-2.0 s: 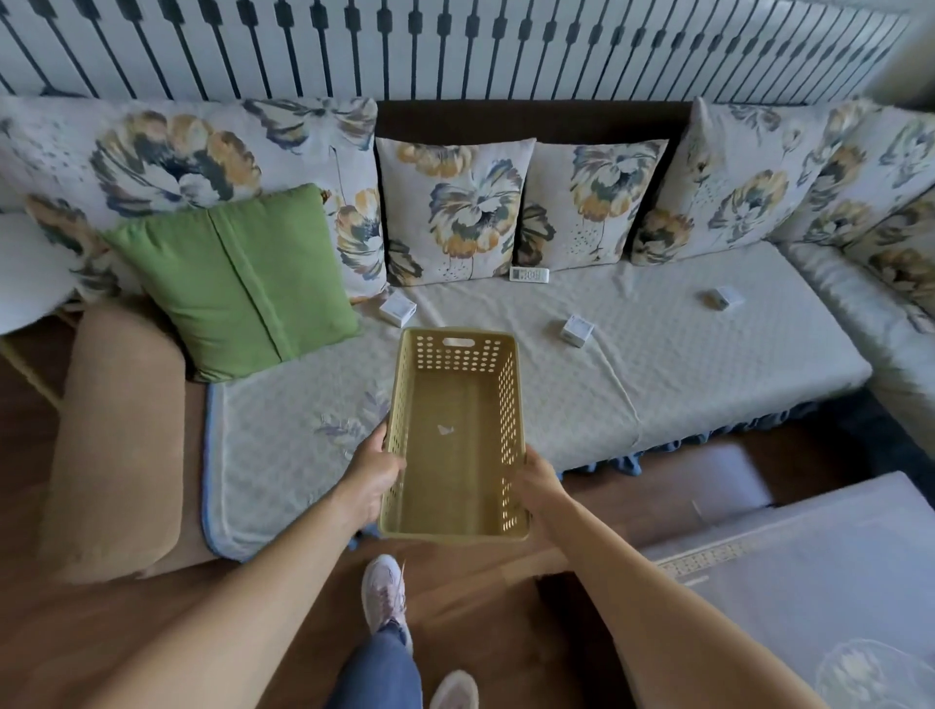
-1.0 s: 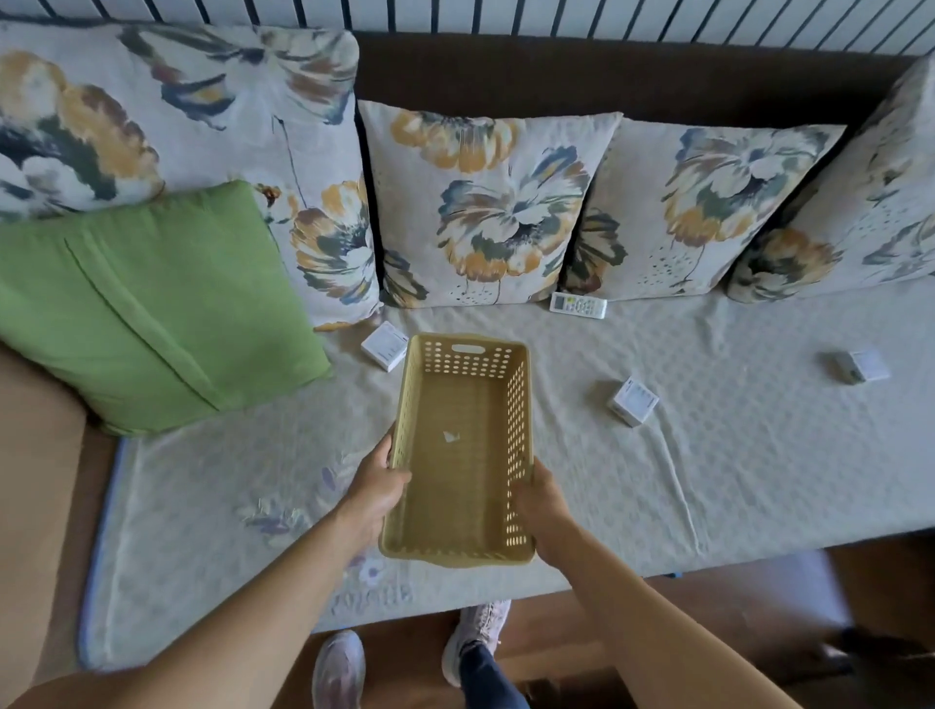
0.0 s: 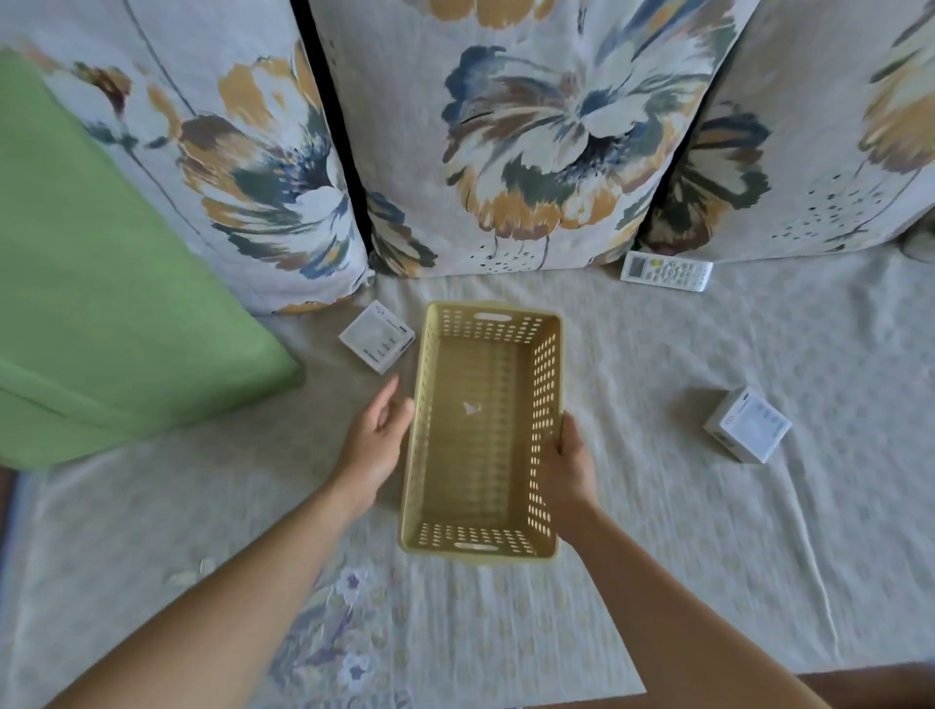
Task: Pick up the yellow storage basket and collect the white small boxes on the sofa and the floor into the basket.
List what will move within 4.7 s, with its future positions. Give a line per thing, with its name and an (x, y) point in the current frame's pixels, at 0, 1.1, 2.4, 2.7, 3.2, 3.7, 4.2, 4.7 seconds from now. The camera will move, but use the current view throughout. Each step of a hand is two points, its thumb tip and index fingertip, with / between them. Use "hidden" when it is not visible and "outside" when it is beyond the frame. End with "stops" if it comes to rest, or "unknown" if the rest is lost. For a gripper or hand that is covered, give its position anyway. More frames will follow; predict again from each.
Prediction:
yellow storage basket: (482, 431) (483, 419) (846, 485) (928, 521) (908, 529) (910, 531) outside outside
small white box: (377, 336) (473, 350) (818, 392) (902, 438) (885, 448) hidden hidden hidden
small white box: (748, 425) (748, 425) hidden (751, 428) (755, 390) (845, 429) (878, 447) outside
left hand: (412, 401)/(397, 374) (460, 386)/(501, 349) (809, 394)/(780, 349) (781, 438)/(803, 385) (794, 429)/(809, 361) (894, 477)/(932, 448) (906, 501)/(889, 417) outside
right hand: (548, 445)/(534, 430) (551, 430)/(538, 415) (932, 541)/(920, 511) outside outside outside outside outside

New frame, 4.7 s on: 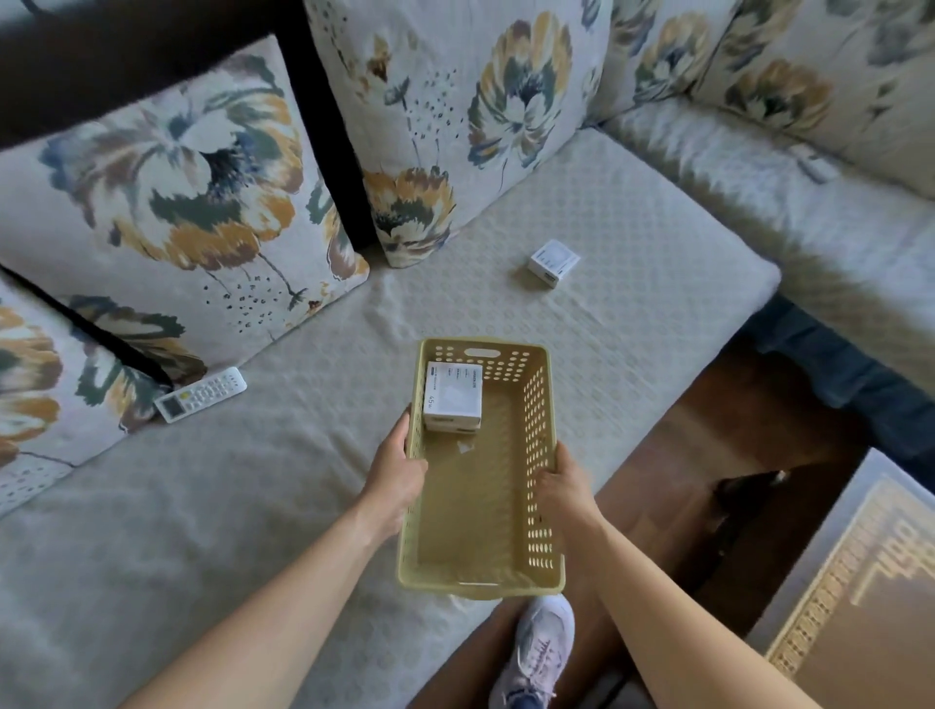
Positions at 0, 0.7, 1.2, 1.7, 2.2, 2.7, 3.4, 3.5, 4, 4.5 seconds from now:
yellow storage basket: (482, 466) (663, 356) (670, 313) (664, 259) (655, 267) (659, 262) (724, 221) (747, 215) (867, 204) outside
small white box: (454, 395) (635, 298) (646, 264) (640, 222) (629, 231) hidden hidden hidden hidden hidden
small white box: (554, 263) (554, 263) (554, 263) (556, 256) (563, 224) (620, 236) (684, 190) (707, 184) (826, 170) outside
left hand: (418, 469)/(420, 402) (608, 356)/(605, 303) (623, 311)/(617, 269) (592, 243)/(570, 224) (590, 222)/(585, 192) (622, 227)/(654, 213) (685, 211)/(683, 178) (709, 203)/(710, 171) (828, 187)/(831, 159) outside
right hand: (542, 481)/(522, 445) (709, 360)/(704, 341) (718, 321)/(705, 304) (709, 270)/(696, 254) (702, 276)/(684, 258) (696, 268)/(686, 252) (769, 230)/(754, 212) (792, 225)/(778, 209) (915, 215)/(903, 200) outside

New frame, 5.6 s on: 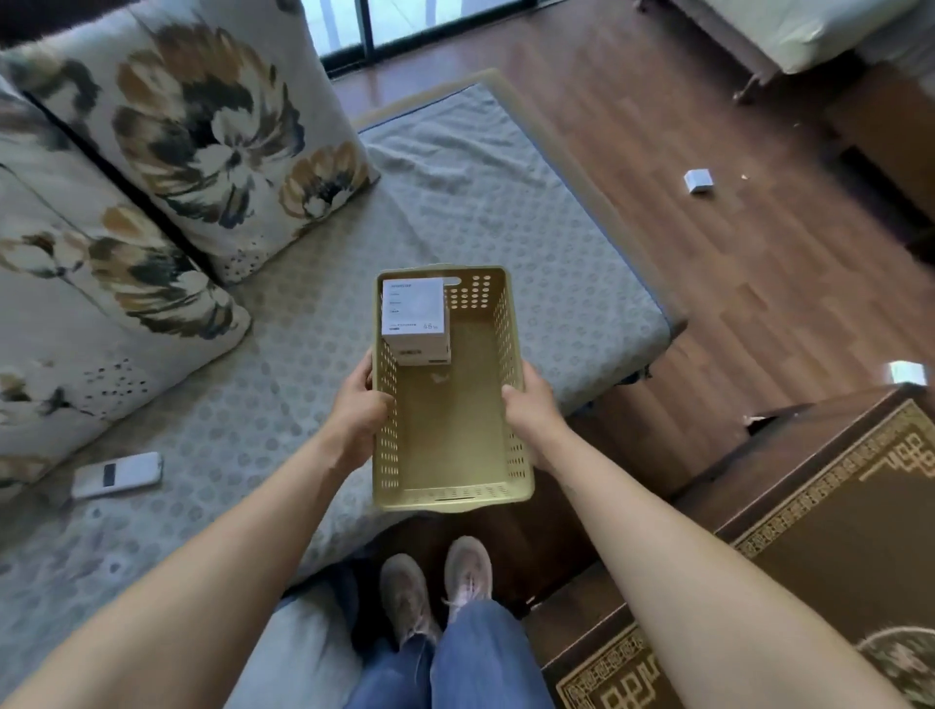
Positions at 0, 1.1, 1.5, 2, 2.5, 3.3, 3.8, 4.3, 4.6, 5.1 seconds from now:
yellow storage basket: (449, 387) (871, 243) (902, 179) outside outside (861, 87) (768, 175) (748, 180) stops
small white box: (413, 310) (877, 160) (901, 108) outside outside (852, 59) (757, 149) (738, 155) stops
small white box: (698, 181) (698, 181) (698, 181) (698, 181) (698, 181) (698, 181) (698, 181) (698, 180) (768, 148) (742, 172)
left hand: (392, 415)/(403, 344) (876, 226)/(901, 166) (910, 154)/(915, 105) outside outside (854, 78)/(859, 56) (743, 164)/(728, 156) (704, 184)/(706, 170) (769, 155)/(772, 134) (748, 179)/(754, 172)
right hand: (502, 385)/(496, 359) (916, 272)/(920, 261) outside outside outside (881, 120)/(872, 107) (796, 187)/(787, 184) (776, 194)/(770, 189) stops

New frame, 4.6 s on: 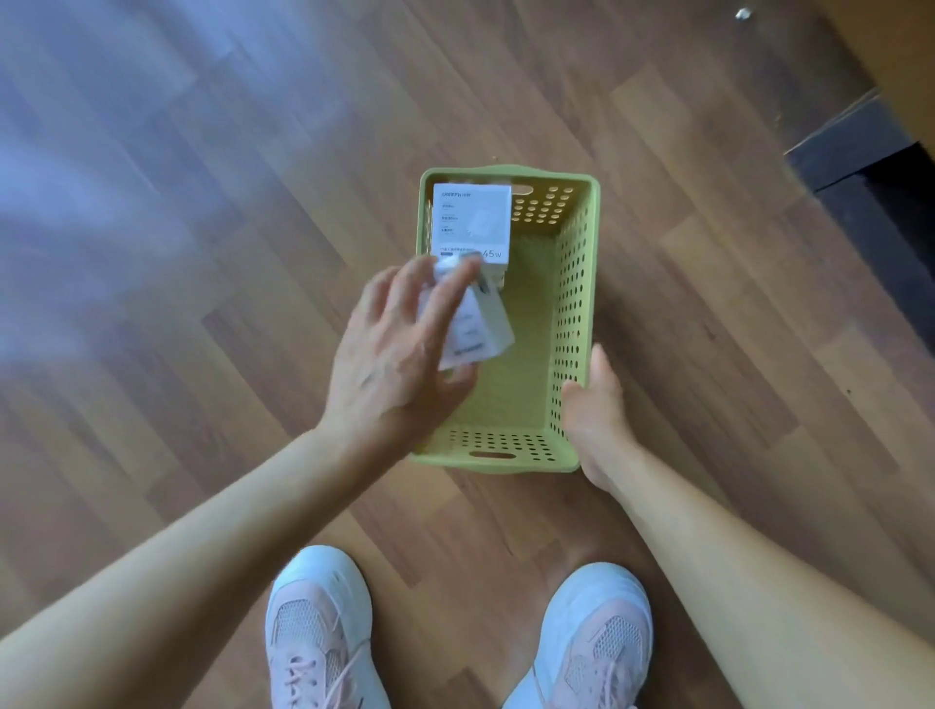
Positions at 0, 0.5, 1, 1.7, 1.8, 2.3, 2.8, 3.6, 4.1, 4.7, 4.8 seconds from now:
yellow storage basket: (504, 319) (498, 318) (537, 262) hidden hidden hidden hidden hidden hidden hidden hidden
small white box: (470, 224) (469, 225) (483, 1) hidden hidden hidden hidden hidden hidden hidden hidden
small white box: (466, 313) (470, 313) (459, 247) hidden hidden hidden hidden hidden hidden hidden hidden
left hand: (463, 352)/(462, 259) (473, 356)/(510, 310) (371, 354)/(376, 136) unknown
right hand: (567, 388)/(571, 343) (567, 385)/(567, 345) (663, 407)/(624, 329) unknown

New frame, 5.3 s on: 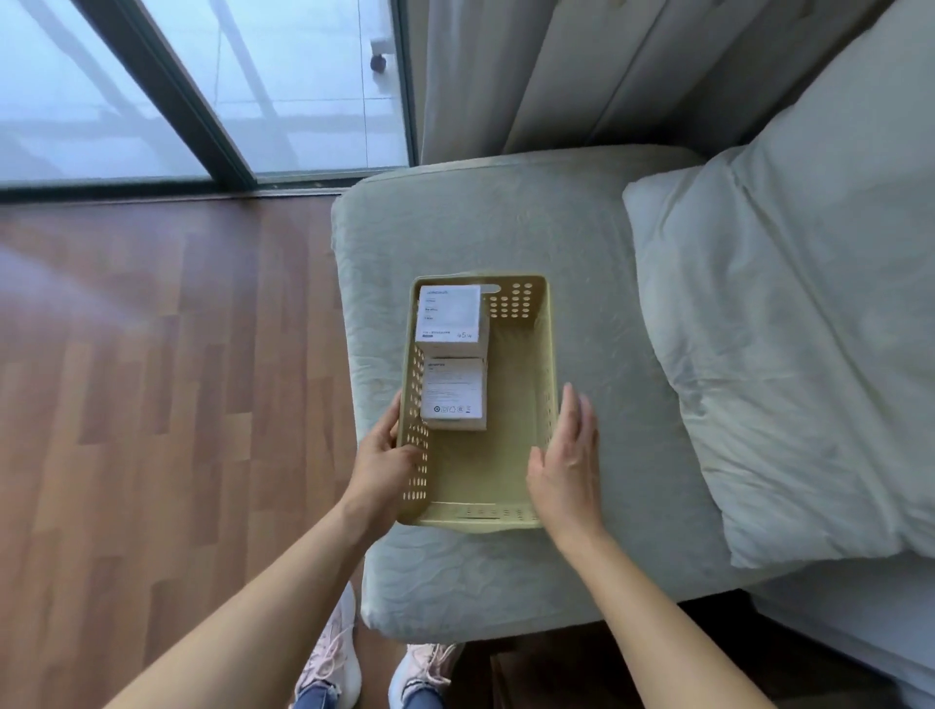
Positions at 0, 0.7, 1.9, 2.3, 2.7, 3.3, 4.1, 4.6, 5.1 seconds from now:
yellow storage basket: (478, 402) (178, 564) hidden hidden hidden hidden outside outside outside
small white box: (449, 316) (76, 493) hidden hidden hidden hidden outside outside outside
small white box: (453, 392) (179, 548) hidden hidden hidden hidden outside outside hidden
left hand: (418, 461)/(417, 385) (124, 698)/(89, 600) unknown
right hand: (543, 446)/(569, 384) (289, 570)/(261, 515) unknown

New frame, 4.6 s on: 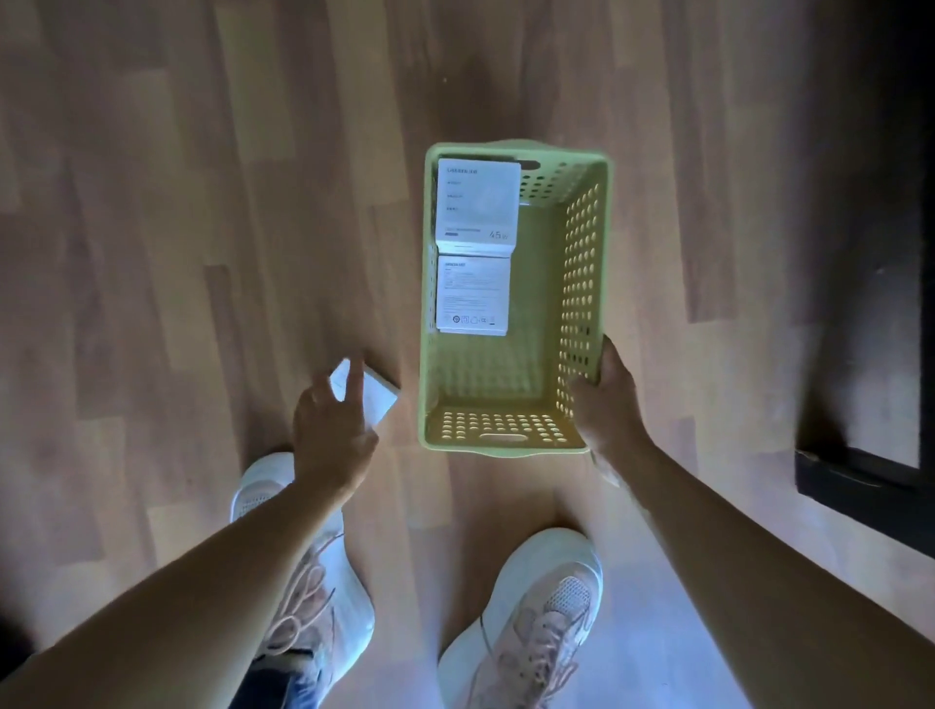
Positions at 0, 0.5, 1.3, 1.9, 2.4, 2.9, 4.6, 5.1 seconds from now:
small white box: (364, 392) (487, 292) hidden hidden hidden hidden hidden hidden
left hand: (376, 421)/(349, 358) (459, 317)/(497, 306) unknown
right hand: (577, 387)/(567, 337) (561, 378)/(552, 330) outside unknown

